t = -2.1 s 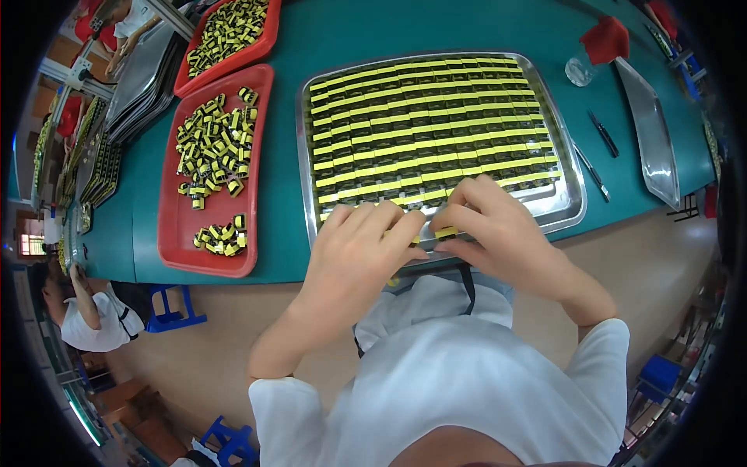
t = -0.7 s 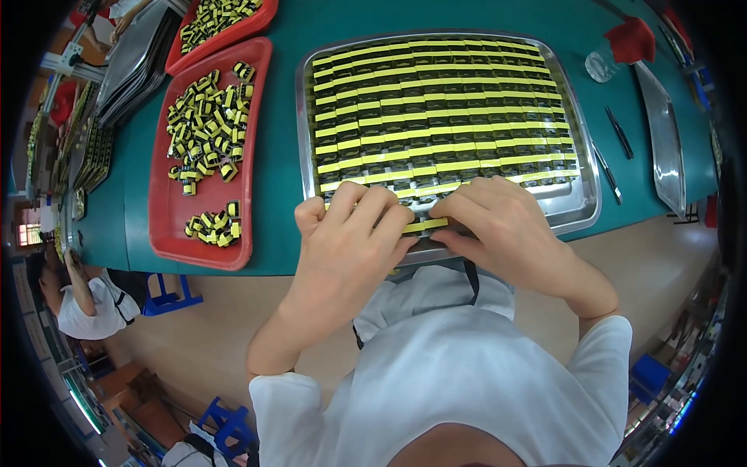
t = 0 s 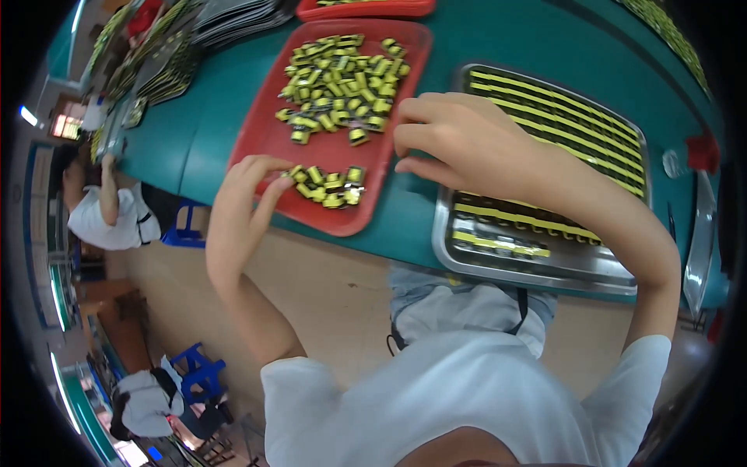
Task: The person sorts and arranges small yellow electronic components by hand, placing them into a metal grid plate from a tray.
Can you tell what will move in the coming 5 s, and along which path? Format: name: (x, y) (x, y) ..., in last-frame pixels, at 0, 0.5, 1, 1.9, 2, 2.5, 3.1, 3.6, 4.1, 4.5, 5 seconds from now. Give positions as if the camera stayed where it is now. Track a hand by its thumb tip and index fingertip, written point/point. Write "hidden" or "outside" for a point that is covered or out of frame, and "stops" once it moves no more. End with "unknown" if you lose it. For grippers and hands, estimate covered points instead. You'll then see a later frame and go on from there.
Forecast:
small bunch of yellow-black components: (296, 175) (285, 177) (342, 132) (541, 255) (542, 255) (540, 253) (529, 250) (529, 250) (529, 250) (529, 250) hidden
small bunch of yellow-black components: (354, 176) (331, 175) (502, 233) (565, 261) (562, 258) (553, 256) (551, 254) (562, 257) (562, 257) (562, 257) hidden
left hand: (287, 183)/(283, 169) (287, 184)/(285, 166) (354, 156)/(345, 121) (538, 280)/(540, 251) (537, 275)/(543, 250) (527, 265)/(537, 247) (408, 203)/(407, 186) (268, 170)/(270, 150) (296, 172)/(291, 152) (296, 166)/(282, 150) (313, 175)/(301, 159)
right hand: (409, 169)/(412, 153) (344, 186)/(336, 166) (505, 254)/(493, 224) (559, 277)/(567, 256) (557, 275)/(565, 255) (548, 272)/(557, 257) (558, 278)/(566, 256) (405, 184)/(400, 176) (357, 176)/(360, 161) (343, 151)/(345, 135) (338, 183)/(342, 159)

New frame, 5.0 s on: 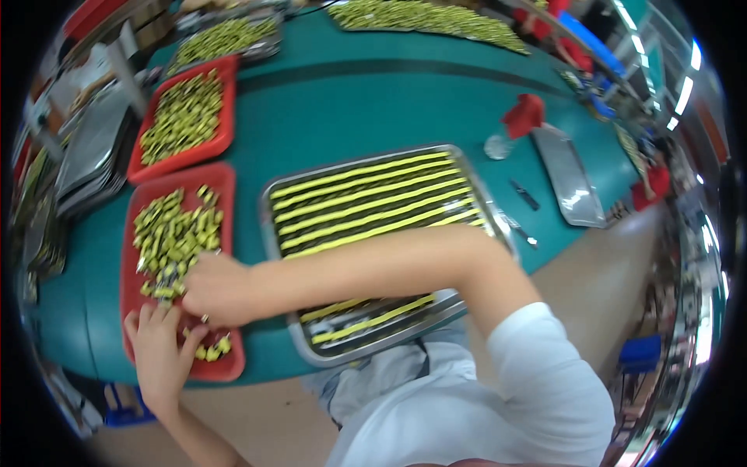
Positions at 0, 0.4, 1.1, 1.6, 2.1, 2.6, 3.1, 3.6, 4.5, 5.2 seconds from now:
short row of yellow-black components: hidden hidden (177, 325) (183, 317) (179, 326) (182, 316) (191, 310) (186, 317) (467, 285) (448, 290)
left hand: (195, 328)/(180, 318) (184, 318)/(179, 306) (182, 327)/(172, 317) (167, 329)/(153, 318) (183, 336)/(172, 321) (191, 323)/(180, 308) (199, 318)/(187, 302) (198, 324)/(185, 311) (457, 297)/(460, 277) (439, 307)/(439, 288)
right hand: (218, 327)/(212, 305) (210, 322)/(202, 300) (200, 321)/(193, 302) (196, 324)/(184, 302) (193, 325)/(183, 306) (194, 323)/(178, 307) (211, 310)/(206, 292) (206, 312)/(197, 299) (470, 292)/(468, 277) (459, 304)/(453, 285)

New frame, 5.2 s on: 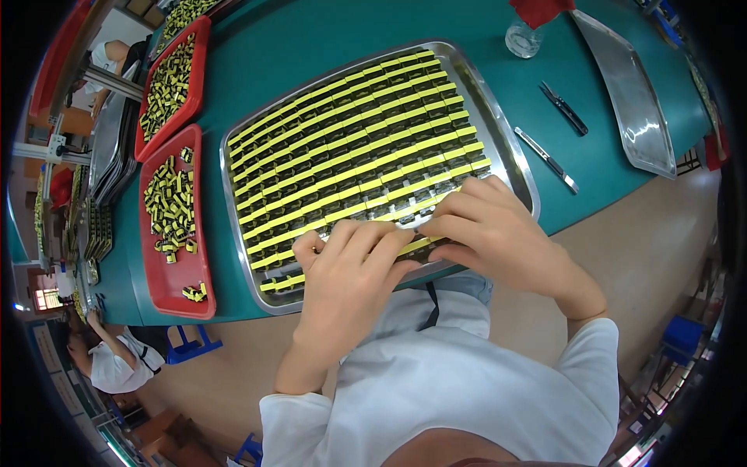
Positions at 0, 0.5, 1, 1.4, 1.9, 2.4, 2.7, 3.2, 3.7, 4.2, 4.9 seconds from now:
short row of yellow-black components: (416, 245) (414, 246) (412, 245) (397, 253) (397, 253) hidden hidden hidden hidden hidden hidden
yellow-black component: hidden hidden hidden (190, 295) (201, 292) (388, 337) (465, 230) (466, 225) (464, 227) (464, 227) hidden
yellow-black component: hidden hidden hidden hidden hidden (194, 283) (194, 283) (194, 283) (194, 283) (200, 280) (330, 308)
left hand: (411, 262)/(406, 240) (389, 268)/(385, 246) (388, 274)/(377, 250) (181, 279)/(176, 279) (195, 289)/(187, 291) (372, 354)/(363, 265) (277, 331)/(281, 263) (220, 314)/(218, 278) (179, 300)/(171, 278) (200, 278)/(194, 277) (330, 305)/(317, 282)
right hand: (444, 259)/(430, 237) (453, 254)/(443, 230) (457, 256)/(443, 226) (470, 232)/(465, 221) (440, 237)/(434, 229) (388, 332)/(376, 324) (467, 254)/(470, 221) (469, 238)/(467, 218) (487, 225)/(492, 207) (470, 213)/(474, 206) (343, 334)/(311, 307)

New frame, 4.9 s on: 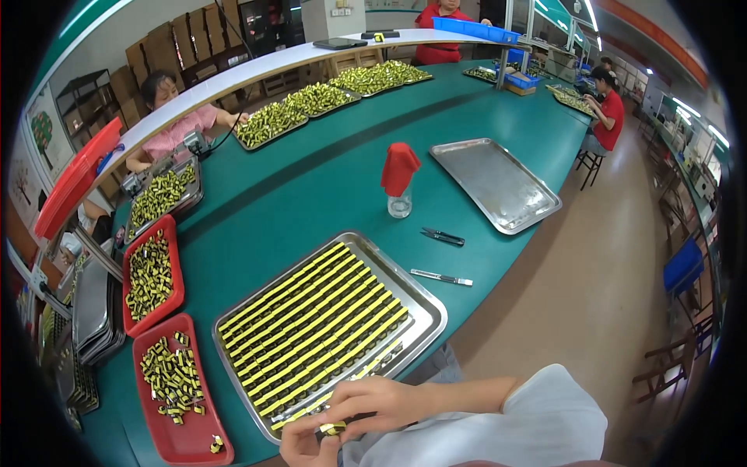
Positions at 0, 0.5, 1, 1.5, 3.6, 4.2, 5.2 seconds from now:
yellow-black component: (330, 431) (345, 419) (355, 382) (364, 391) (436, 305) (418, 327) hidden
left hand: (330, 429)/(314, 415) (339, 425)/(301, 405) (271, 421)/(265, 409) (282, 441)/(276, 419) (296, 435)/(299, 411) (276, 448)/(277, 419) (218, 442)/(213, 444)
right hand: (347, 439)/(316, 420) (354, 427)/(335, 418) (361, 391)/(343, 374) (365, 405)/(350, 385) (444, 314)/(433, 302) (419, 338)/(412, 323) (420, 316)/(416, 313)

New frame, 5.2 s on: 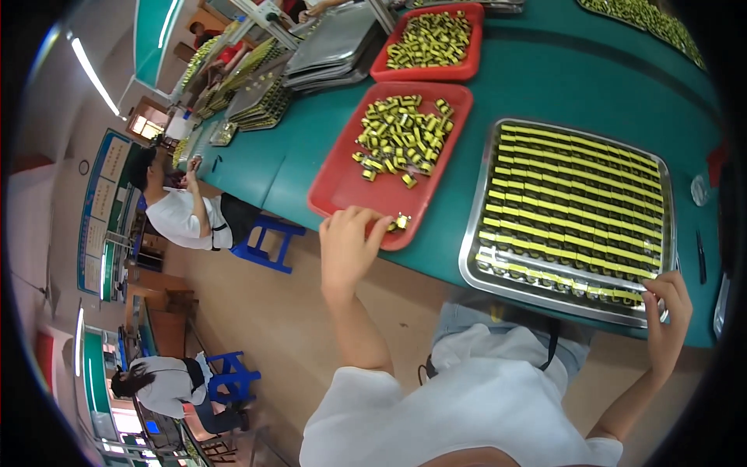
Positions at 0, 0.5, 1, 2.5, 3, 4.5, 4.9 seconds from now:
yellow-black component: (389, 225) (385, 215) (513, 310) hidden (625, 300) hidden hidden
left hand: (387, 220)/(377, 218) (389, 220)/(376, 203) (513, 323)/(506, 281) (622, 308)/(674, 274) (609, 307)/(651, 268) (422, 182)/(419, 159) (459, 142)/(475, 101)
right hand: (648, 294)/(649, 288) (609, 301)/(614, 293) (540, 300)/(515, 276) (649, 303)/(660, 292) (632, 308)/(642, 299) unknown

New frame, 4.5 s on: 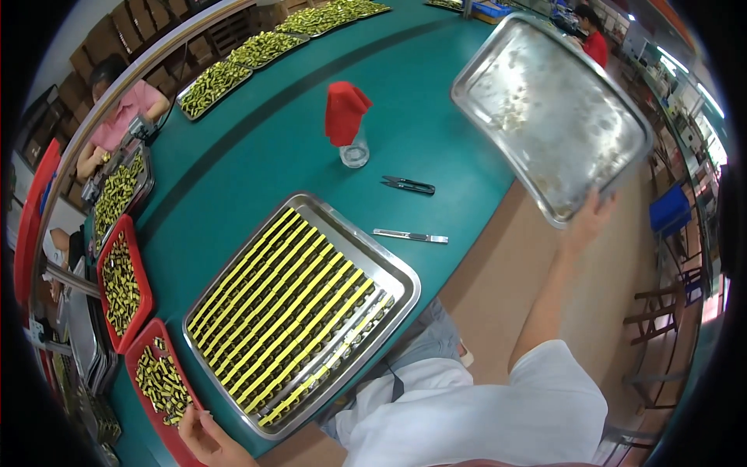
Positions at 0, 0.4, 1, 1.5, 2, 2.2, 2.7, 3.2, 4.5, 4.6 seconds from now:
empty stained metal tray: (551, 119) (491, 102) (268, 319) (296, 317) (295, 318) (292, 320) (280, 329) stops
handful of yellow-black components: hidden hidden hidden hidden hidden (173, 407) (173, 407) (185, 391) (203, 410) (203, 408)
left hand: (197, 410)/(180, 400) (154, 423)/(142, 378) (188, 380)/(190, 356) (219, 377)/(208, 355) (233, 379)/(211, 361) (232, 381)/(204, 365) (169, 426)/(160, 418) (173, 403)/(173, 398) (213, 416)/(187, 400) (203, 413)/(189, 399)
right hand: (590, 190)/(608, 188) (626, 163)/(607, 145) (366, 212)/(348, 170) (374, 233)/(361, 194) (374, 236)/(363, 196) (380, 230)/(367, 187) (243, 319)/(208, 304) (200, 388)/(174, 341) (230, 412)/(183, 398) (230, 409)/(186, 397)

